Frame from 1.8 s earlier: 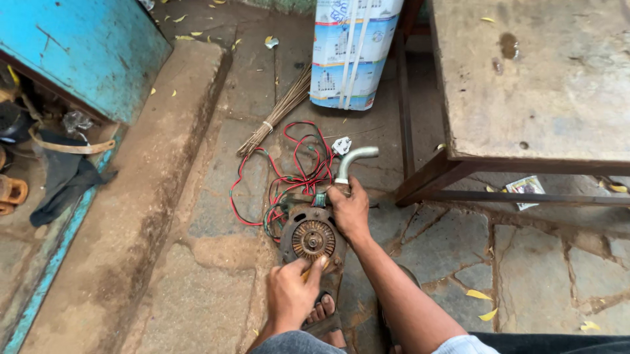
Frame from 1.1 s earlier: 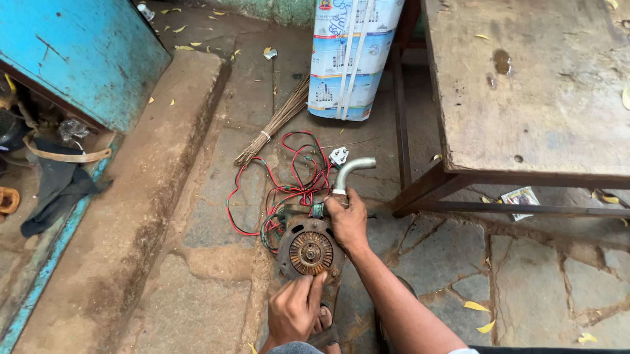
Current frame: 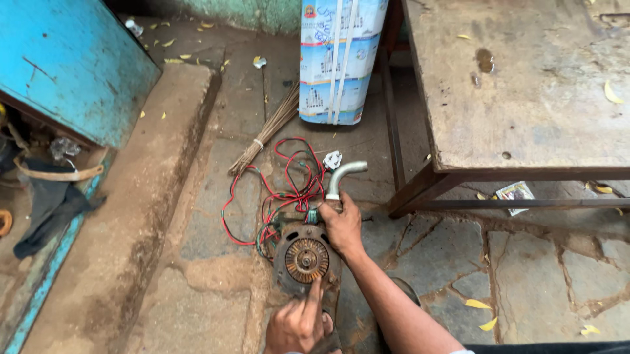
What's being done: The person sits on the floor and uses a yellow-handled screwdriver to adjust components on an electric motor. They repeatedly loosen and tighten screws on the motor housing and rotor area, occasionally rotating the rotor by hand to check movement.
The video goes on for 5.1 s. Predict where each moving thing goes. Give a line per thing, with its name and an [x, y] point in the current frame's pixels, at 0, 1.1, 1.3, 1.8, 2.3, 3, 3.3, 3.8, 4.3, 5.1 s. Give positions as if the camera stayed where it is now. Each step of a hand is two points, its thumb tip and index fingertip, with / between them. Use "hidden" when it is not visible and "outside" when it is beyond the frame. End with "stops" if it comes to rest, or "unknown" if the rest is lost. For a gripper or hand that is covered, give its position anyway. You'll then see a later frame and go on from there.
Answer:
rusty electric pump motor: [307, 254] [307, 246] [306, 244] [309, 248] [310, 247] [309, 248] [308, 246] [309, 249] [305, 249] [300, 232]
left hand: [320, 305]/[313, 271] [315, 302]/[318, 266] [316, 301]/[316, 267] [306, 305]/[313, 278] [311, 306]/[318, 280] [313, 300]/[320, 279] [316, 304]/[320, 281] [322, 308]/[321, 283] [322, 310]/[321, 289] unknown

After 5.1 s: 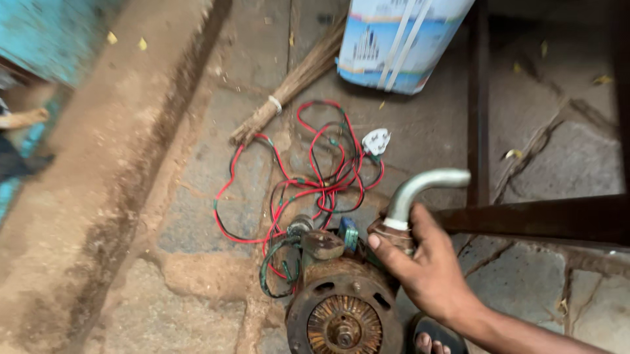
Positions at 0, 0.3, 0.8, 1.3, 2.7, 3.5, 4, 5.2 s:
rusty electric pump motor: [344, 310] [340, 296] [344, 307] [350, 318] [354, 319] [358, 316] [358, 326] [350, 310]
right hand: [375, 240]/[388, 222] [369, 233]/[382, 213] [370, 232]/[388, 220] [387, 241]/[400, 226] [390, 241]/[401, 220] [396, 246]/[411, 228] outside outside

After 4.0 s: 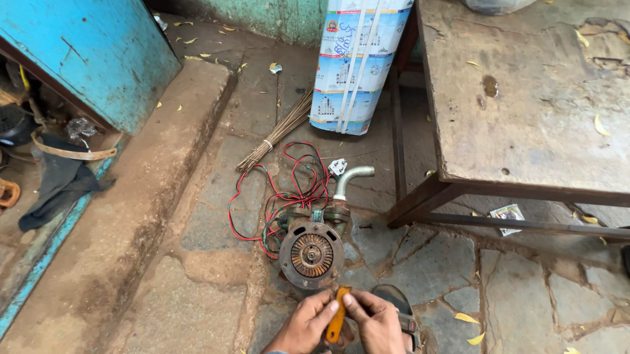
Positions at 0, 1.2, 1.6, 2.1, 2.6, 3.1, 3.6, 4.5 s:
yellow-handled tool: [338, 314] [341, 267] [340, 269] [345, 273] [342, 270] [350, 280] stops
left hand: [334, 304]/[341, 309] [304, 226]/[279, 211] stops
right hand: [350, 295]/[343, 292] [340, 279]/[338, 269] [341, 280]/[340, 269] [344, 284]/[340, 271] [346, 277]/[347, 257] [346, 280]/[349, 263] stops

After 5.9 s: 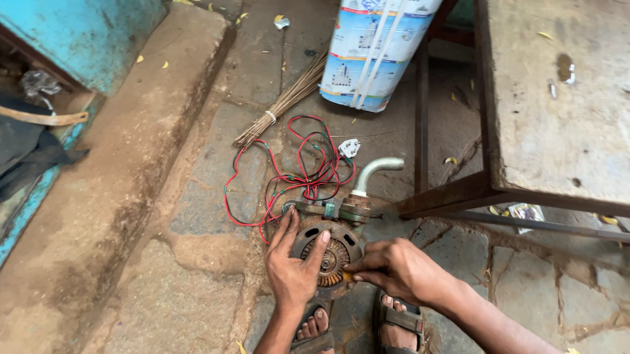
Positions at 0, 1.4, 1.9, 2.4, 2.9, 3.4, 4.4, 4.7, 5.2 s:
yellow-handled tool: [348, 277] [338, 314] [348, 304] [356, 294] [365, 285] [369, 256] [369, 250] [367, 244] [372, 258]
rusty electric pump motor: [327, 255] [330, 257] [325, 246] [327, 240] [332, 252] [334, 253] [335, 255] [334, 253] [337, 259]
left hand: [326, 235]/[295, 212] [327, 239]/[296, 215] [296, 226]/[290, 210] [290, 224]/[294, 208] [297, 234]/[298, 216] [319, 238]/[300, 220] stops
right hand: [363, 280]/[352, 267] [349, 299]/[352, 307] unknown

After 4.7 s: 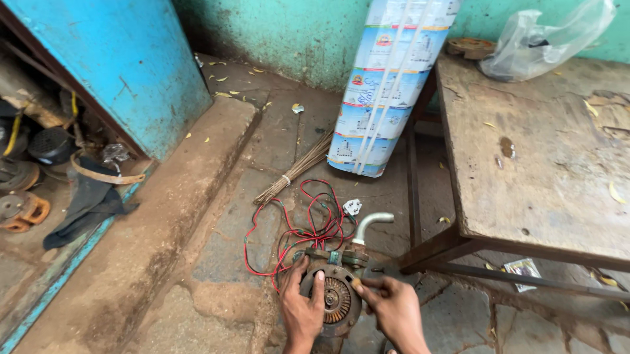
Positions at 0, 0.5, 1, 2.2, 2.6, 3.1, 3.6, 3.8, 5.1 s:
yellow-handled tool: [359, 285] [362, 297] [352, 286] [346, 282] [363, 282] [369, 260] [362, 287] [348, 275] [350, 278]
rusty electric pump motor: [330, 290] [332, 296] [330, 293] [328, 291] [328, 292] [325, 281] [324, 277] [321, 279] [325, 288]
left hand: [319, 273]/[304, 260] [319, 273]/[305, 259] [309, 274]/[306, 260] [301, 274]/[303, 259] [307, 274]/[303, 260] [287, 272]/[300, 258] [304, 267]/[298, 256] [307, 266]/[300, 254] [268, 296]/[280, 282]
right hand: [358, 287]/[362, 286] [358, 286]/[362, 286] [347, 283]/[352, 279] [347, 286]/[350, 283] [362, 283]/[367, 281] [371, 264]/[373, 264] [359, 289]/[364, 273] [350, 283]/[350, 268] [349, 288]/[349, 272]

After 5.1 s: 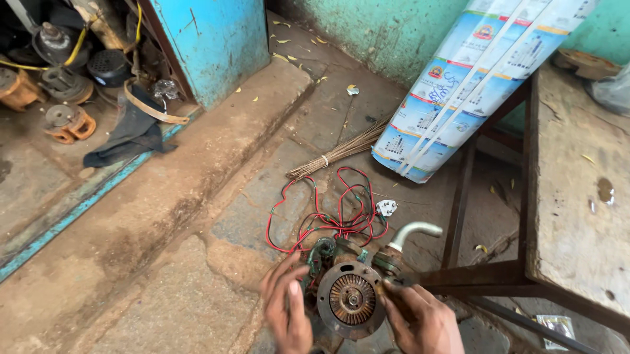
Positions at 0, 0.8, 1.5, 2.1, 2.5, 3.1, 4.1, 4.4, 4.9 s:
yellow-handled tool: [384, 290] [322, 289] [312, 288] [315, 303] [315, 283] [318, 282] [325, 272] [327, 269] [312, 294]
left hand: [295, 284]/[309, 272] [320, 287]/[300, 313] [319, 286]/[297, 305] [320, 286]/[300, 300] [320, 284]/[300, 302] [324, 282]/[305, 301] [329, 274]/[306, 292] [331, 271]/[307, 289] [324, 280]/[302, 299]
right hand: [380, 301]/[383, 283] [363, 240]/[374, 247] [364, 237]/[374, 255] [367, 237]/[374, 254] stops

